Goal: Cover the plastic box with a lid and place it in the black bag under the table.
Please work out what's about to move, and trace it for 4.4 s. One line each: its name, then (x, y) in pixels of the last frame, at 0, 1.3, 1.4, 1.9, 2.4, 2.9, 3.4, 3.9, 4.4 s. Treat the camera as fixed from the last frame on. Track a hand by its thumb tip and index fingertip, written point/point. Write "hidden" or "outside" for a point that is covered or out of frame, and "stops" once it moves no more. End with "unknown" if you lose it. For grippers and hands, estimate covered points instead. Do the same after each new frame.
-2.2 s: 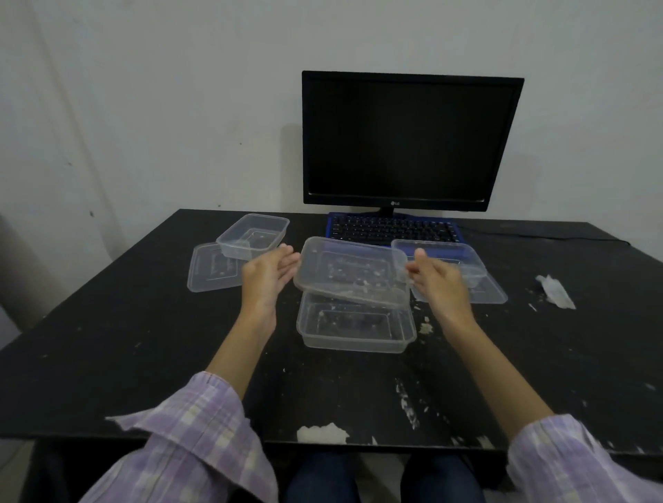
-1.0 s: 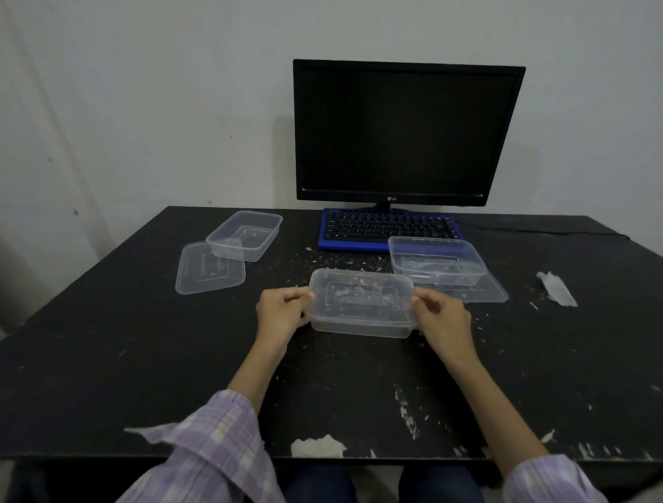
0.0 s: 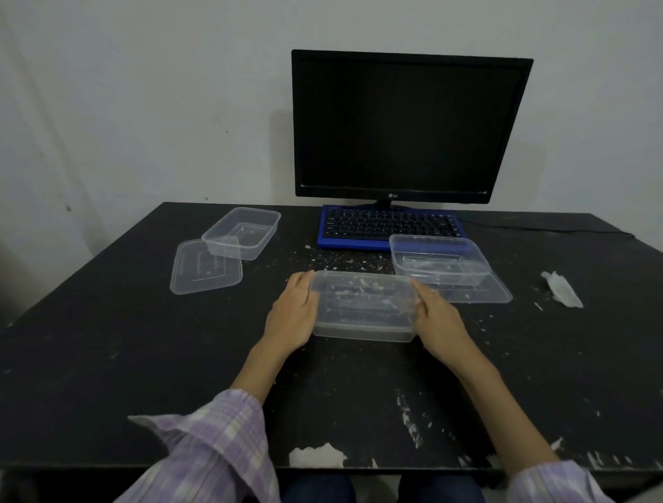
clear plastic box: (364, 313) (291, 341) (260, 361) outside outside outside hidden hidden hidden
clear plastic lid: (364, 301) (289, 325) (257, 345) outside outside outside hidden hidden hidden
left hand: (314, 284)/(316, 267) (208, 318)/(236, 306) (158, 349)/(191, 325) outside outside outside outside (98, 431)/(114, 424) (356, 294)/(356, 285)
right hand: (415, 298)/(412, 274) (353, 308)/(340, 301) (322, 322)/(311, 313) outside/(139, 499) (206, 497)/(223, 454) outside/(123, 498) outside (181, 458)/(161, 453) (430, 308)/(424, 294)

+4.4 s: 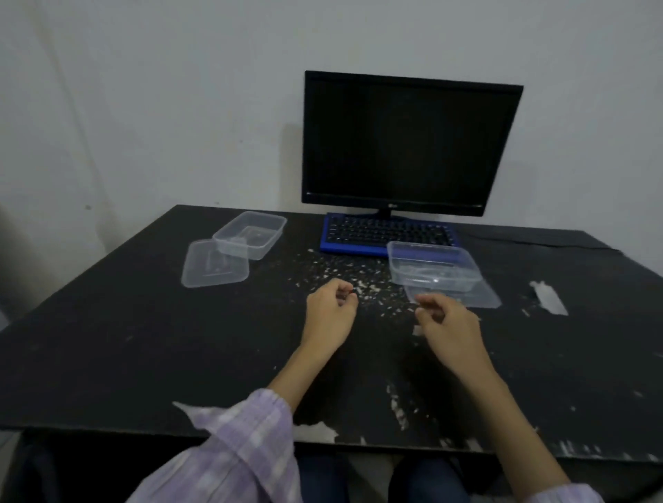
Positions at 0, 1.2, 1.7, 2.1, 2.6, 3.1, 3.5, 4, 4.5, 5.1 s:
clear plastic box: (433, 267) (351, 272) (364, 268) (364, 268) (364, 268) (364, 268) (364, 268) (364, 268) (360, 271) (363, 274)
clear plastic lid: (454, 292) (454, 292) (454, 292) (450, 288) (447, 277) (442, 254) (405, 231) (363, 251) (359, 269) (362, 274)
left hand: (354, 291)/(355, 283) (317, 262)/(310, 258) (381, 239)/(376, 226) (440, 278)/(433, 265) (446, 269)/(444, 266) (448, 205)/(450, 225) (392, 223)/(396, 226) (323, 240)/(327, 238) (320, 258)/(326, 263) (326, 255)/(328, 245)
right hand: (422, 306)/(417, 294) (392, 274)/(397, 268) (460, 274)/(461, 262) (488, 287)/(486, 293) (503, 264)/(500, 258) (465, 217)/(477, 199) (416, 233)/(416, 218) (412, 257)/(413, 248) (406, 270)/(406, 263) (399, 275)/(398, 257)

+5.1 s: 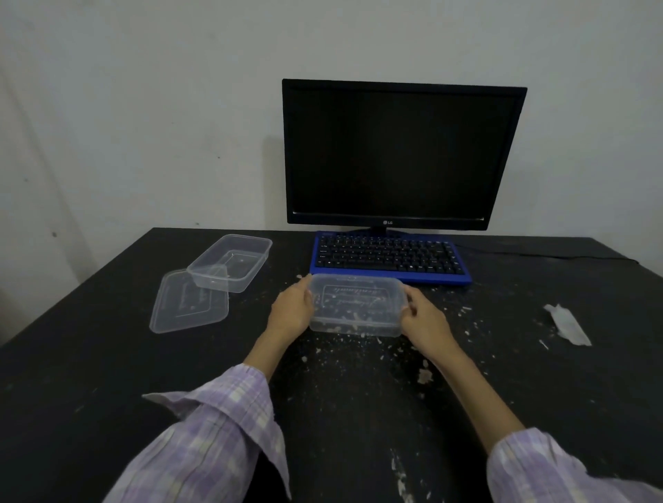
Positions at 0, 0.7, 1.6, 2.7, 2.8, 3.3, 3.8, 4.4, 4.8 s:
clear plastic box: (356, 310) (355, 310) (224, 386) outside outside hidden hidden hidden hidden
clear plastic lid: (356, 300) (355, 301) (211, 376) outside outside hidden hidden hidden hidden
left hand: (313, 286)/(316, 273) (314, 291)/(314, 272) (148, 339)/(173, 331) outside outside outside outside (124, 323)/(132, 319) (202, 278)/(207, 279)
right hand: (398, 305)/(395, 282) (395, 297)/(400, 276) (300, 342)/(299, 343) outside outside outside outside (205, 322)/(202, 310) (240, 284)/(238, 266)

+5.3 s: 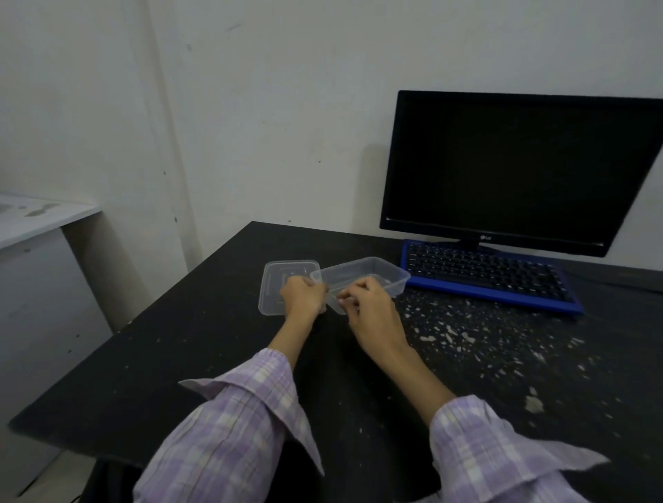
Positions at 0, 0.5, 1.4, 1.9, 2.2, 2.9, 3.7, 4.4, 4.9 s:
clear plastic box: (360, 282) (432, 322) (488, 329) (488, 329) (488, 329) (488, 329) (484, 334) stops
clear plastic lid: (288, 286) (288, 286) (288, 286) (292, 286) (310, 277) (440, 261) (482, 322) stops
left hand: (326, 285)/(326, 290) (391, 312)/(390, 314) (336, 278)/(339, 277) (267, 289)/(263, 283) (285, 283)/(278, 277) (397, 255)/(396, 254) (428, 314)/(438, 327) (428, 310)/(420, 296) (430, 311)/(427, 302)
right hand: (341, 304)/(338, 295) (470, 334)/(478, 317) (421, 305)/(412, 298) (327, 301)/(325, 306) (334, 288)/(341, 280) (499, 291)/(483, 273) (545, 338)/(548, 321) (538, 333)/(539, 318) (541, 331)/(540, 318)

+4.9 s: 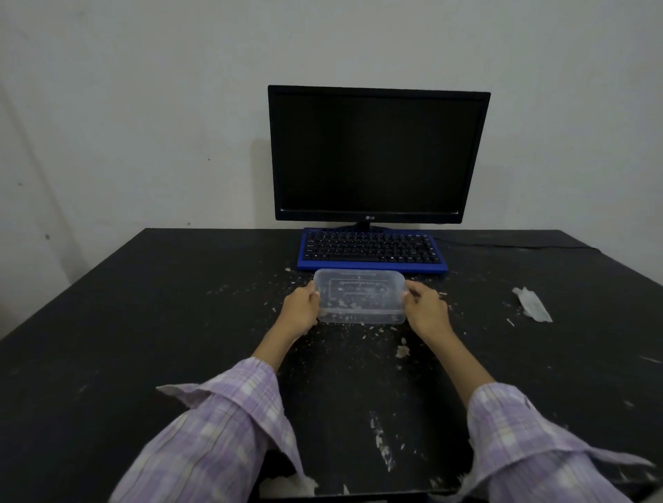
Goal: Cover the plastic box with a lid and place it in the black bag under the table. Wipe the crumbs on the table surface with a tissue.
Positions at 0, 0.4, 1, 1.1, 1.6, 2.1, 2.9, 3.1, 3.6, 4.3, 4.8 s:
clear plastic box: (359, 301) (346, 294) (170, 384) (98, 437) outside outside hidden hidden hidden hidden hidden
clear plastic lid: (359, 291) (346, 282) (162, 370) (87, 424) outside outside hidden hidden hidden hidden hidden
white tissue: (532, 304) (532, 304) (532, 304) (532, 304) (532, 304) (532, 304) (532, 304) (532, 304) (532, 304) (532, 304) (503, 298)
left hand: (316, 289)/(316, 281) (296, 280)/(310, 277) (59, 391)/(82, 368) outside outside outside outside outside (193, 436)/(203, 443) (456, 319)/(450, 308) (452, 302)/(449, 293)
right hand: (406, 290)/(408, 279) (395, 289)/(387, 293) (241, 361)/(247, 344) (182, 414)/(193, 389) outside outside outside outside (277, 480)/(257, 473) (510, 331)/(508, 315) (509, 305)/(498, 298)

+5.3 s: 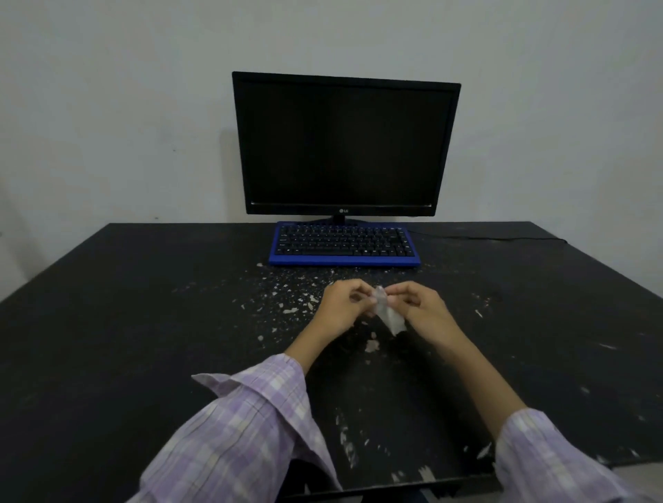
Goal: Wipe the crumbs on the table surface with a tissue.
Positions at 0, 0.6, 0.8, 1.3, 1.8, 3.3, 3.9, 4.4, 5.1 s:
white tissue: (388, 311) (342, 316) (339, 323) (344, 327) (349, 328) (340, 426) (238, 462) (185, 438) (221, 448)
left hand: (372, 300)/(375, 294) (315, 310)/(318, 301) (315, 310)/(319, 300) (314, 311)/(318, 300) (308, 317)/(312, 301) (287, 348)/(291, 325) (211, 370)/(219, 340) (189, 376)/(209, 343) (187, 373)/(207, 338)
right hand: (386, 295)/(379, 290) (345, 319)/(337, 312) (340, 333)/(335, 311) (345, 351)/(343, 317) (351, 349)/(343, 319) (333, 467)/(327, 415) outside/(237, 486) (165, 498)/(175, 431) (216, 495)/(214, 468)

